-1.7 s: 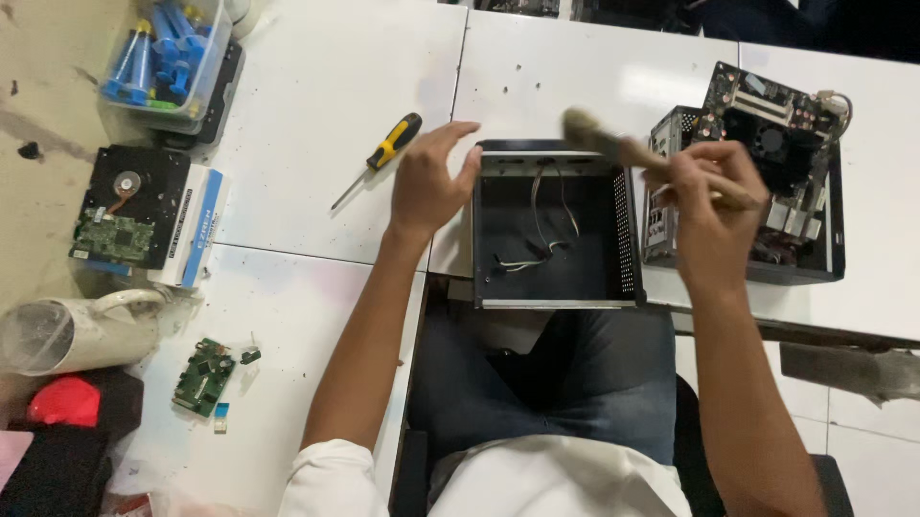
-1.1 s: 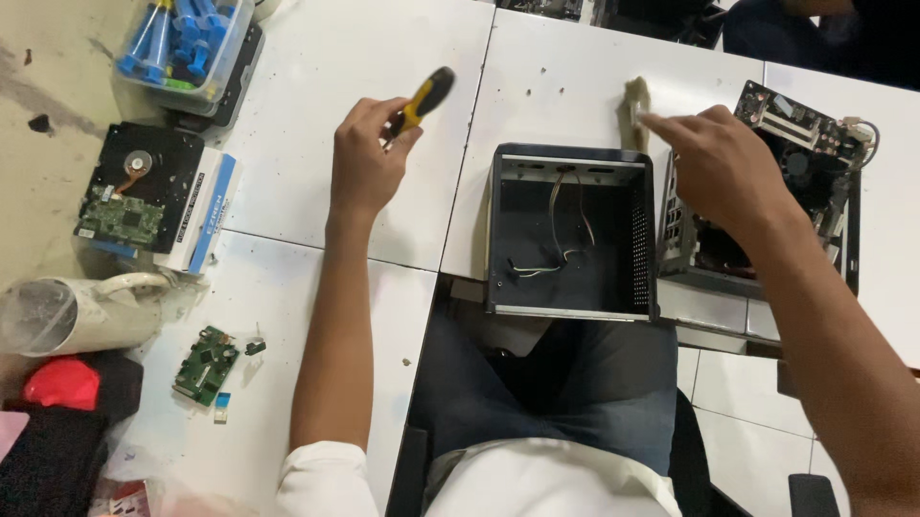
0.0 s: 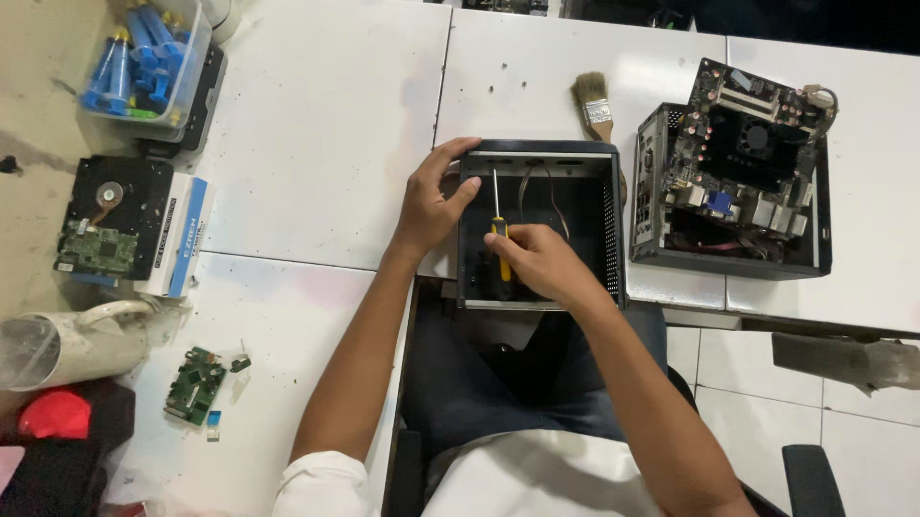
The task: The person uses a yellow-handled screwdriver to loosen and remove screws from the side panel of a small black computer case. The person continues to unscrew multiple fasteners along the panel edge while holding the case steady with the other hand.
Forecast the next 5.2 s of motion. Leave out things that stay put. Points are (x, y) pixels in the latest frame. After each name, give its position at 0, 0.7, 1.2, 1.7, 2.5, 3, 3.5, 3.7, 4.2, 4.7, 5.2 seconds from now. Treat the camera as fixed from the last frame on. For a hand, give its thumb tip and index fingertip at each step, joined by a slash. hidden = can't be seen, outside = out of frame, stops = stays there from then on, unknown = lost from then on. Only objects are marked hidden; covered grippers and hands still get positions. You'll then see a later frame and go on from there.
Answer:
left hand: (477, 176)/(478, 138) (475, 173)/(479, 137) (474, 175)/(479, 139) (474, 176)/(477, 138) (472, 177)/(473, 129) (459, 166)/(474, 128) (461, 169)/(475, 132) (460, 173)/(471, 142) stops
right hand: (496, 243)/(497, 262) (480, 239)/(487, 260) (485, 240)/(490, 261) (484, 236)/(491, 259) (492, 238)/(500, 257) (494, 238)/(497, 257) (488, 238)/(491, 263) (496, 238)/(512, 252) (499, 237)/(519, 220) (494, 222)/(500, 226) (493, 214)/(497, 231)

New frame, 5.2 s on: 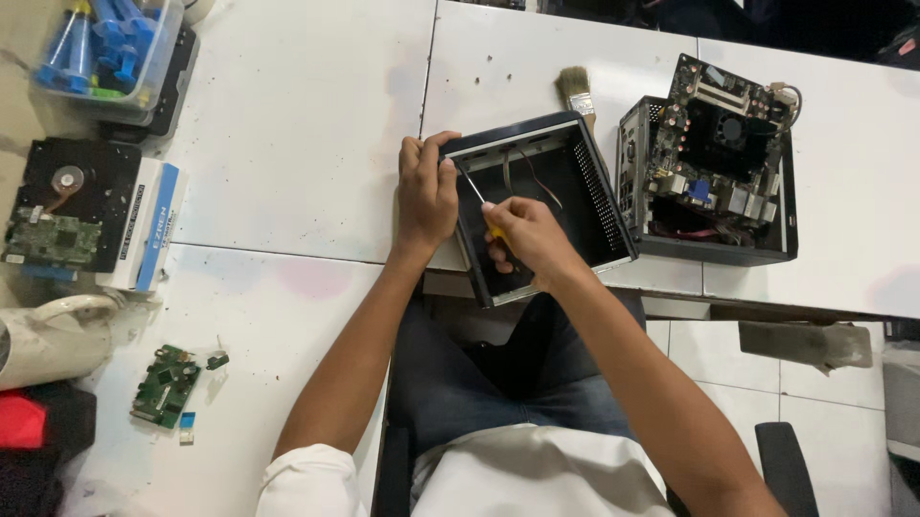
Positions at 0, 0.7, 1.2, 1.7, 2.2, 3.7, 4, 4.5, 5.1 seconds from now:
yellow and black screwdriver: (492, 217) (496, 207) (491, 201) (502, 206) (510, 202) (486, 215) (489, 215) (520, 218) (491, 218)
black computer case cover with wires: (539, 207) (535, 203) (534, 201) (534, 202) (538, 203) (531, 199) (531, 199) (528, 206) (521, 195)
left hand: (447, 164)/(457, 138) (446, 165)/(452, 139) (451, 166)/(449, 129) (483, 200)/(492, 198) (471, 193)/(460, 108) (443, 168)/(452, 135) (442, 168)/(453, 134) (455, 166)/(455, 147) (424, 184)/(421, 163)
right hand: (483, 203)/(487, 221) (499, 200)/(494, 219) (498, 210)/(498, 200) (491, 213)/(516, 186) (504, 219)/(513, 193) (483, 225)/(493, 204) (487, 226)/(488, 205) (524, 241)/(529, 207) (496, 231)/(498, 226)

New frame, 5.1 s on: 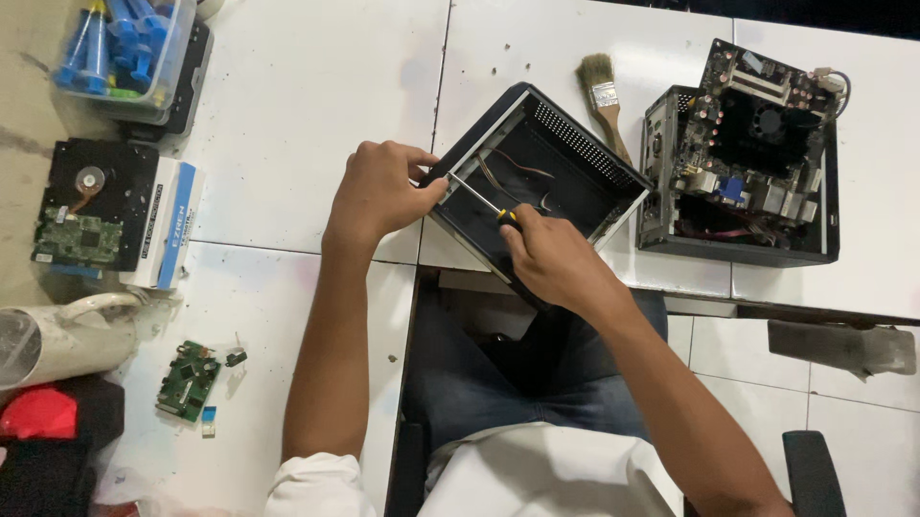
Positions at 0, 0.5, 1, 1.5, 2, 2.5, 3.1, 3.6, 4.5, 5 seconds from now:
left hand: (437, 183)/(434, 161) (448, 180)/(442, 160) (447, 167)/(443, 147) (448, 168)/(443, 149) (448, 168)/(442, 149) (448, 171)/(442, 148) stops
right hand: (511, 231)/(513, 225) (511, 237)/(520, 234) (506, 227)/(509, 221) (506, 224)/(510, 213) (503, 231)/(503, 227) (497, 230)/(510, 217) (503, 236)/(505, 203) (499, 225)/(499, 209) (506, 231)/(505, 204) (500, 223)/(507, 226)

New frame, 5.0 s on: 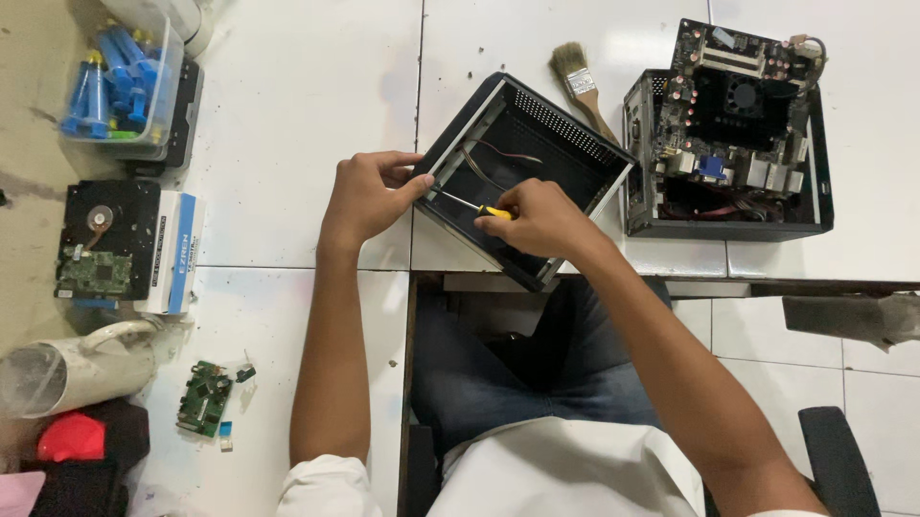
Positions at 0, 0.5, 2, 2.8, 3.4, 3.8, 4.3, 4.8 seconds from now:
right hand: (484, 223)/(493, 225) (495, 226)/(497, 206) (495, 231)/(497, 196) (490, 227)/(507, 194) (491, 221)/(504, 198) (490, 221)/(505, 202) (493, 233)/(504, 199) (508, 226)/(531, 208)

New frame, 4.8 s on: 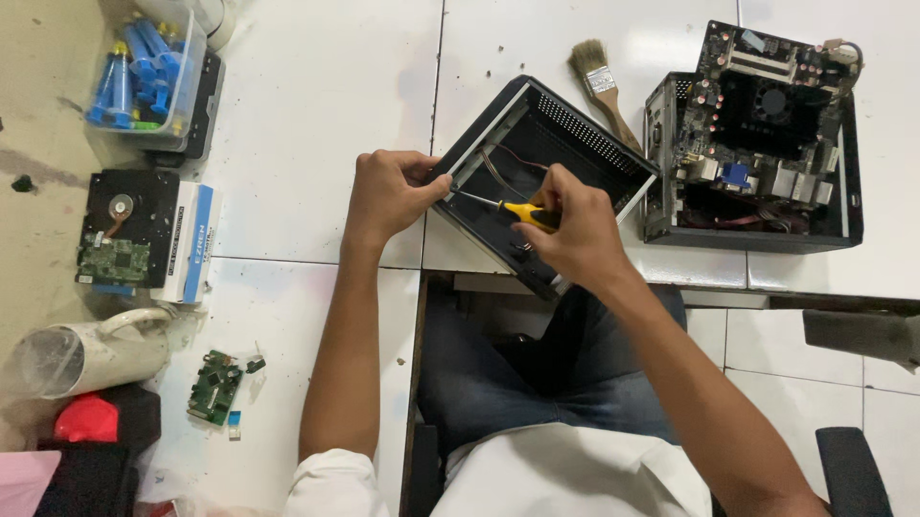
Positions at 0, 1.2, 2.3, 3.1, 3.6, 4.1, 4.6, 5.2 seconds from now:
right hand: (522, 228)/(546, 211) (514, 217)/(527, 210) (504, 232)/(522, 216) (516, 229)/(518, 205) (510, 234)/(515, 211) (510, 238)/(507, 206) (500, 223)/(510, 207) (506, 229)/(515, 195)

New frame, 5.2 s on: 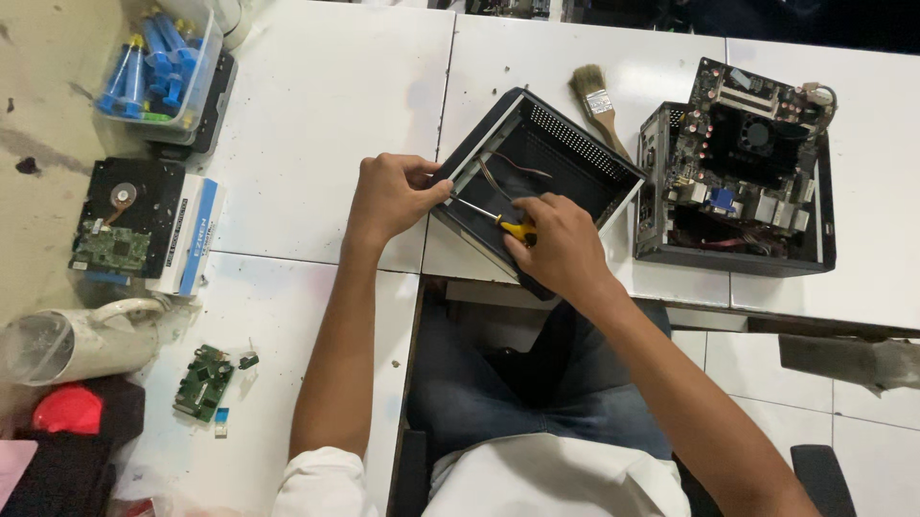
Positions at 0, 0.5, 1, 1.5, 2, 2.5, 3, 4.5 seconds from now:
left hand: (452, 184)/(440, 167) (452, 183)/(440, 166) (454, 184)/(440, 167) (453, 187)/(440, 169) (452, 186)/(439, 169) (451, 190)/(439, 169) (450, 190)/(437, 169) (451, 155)/(452, 143)
right hand: (506, 239)/(516, 207) (515, 233)/(513, 208) (509, 215)/(512, 213) (505, 228)/(523, 209) (506, 232)/(515, 214) (532, 229)/(538, 209) (471, 226)/(460, 218) (477, 190)/(467, 182)

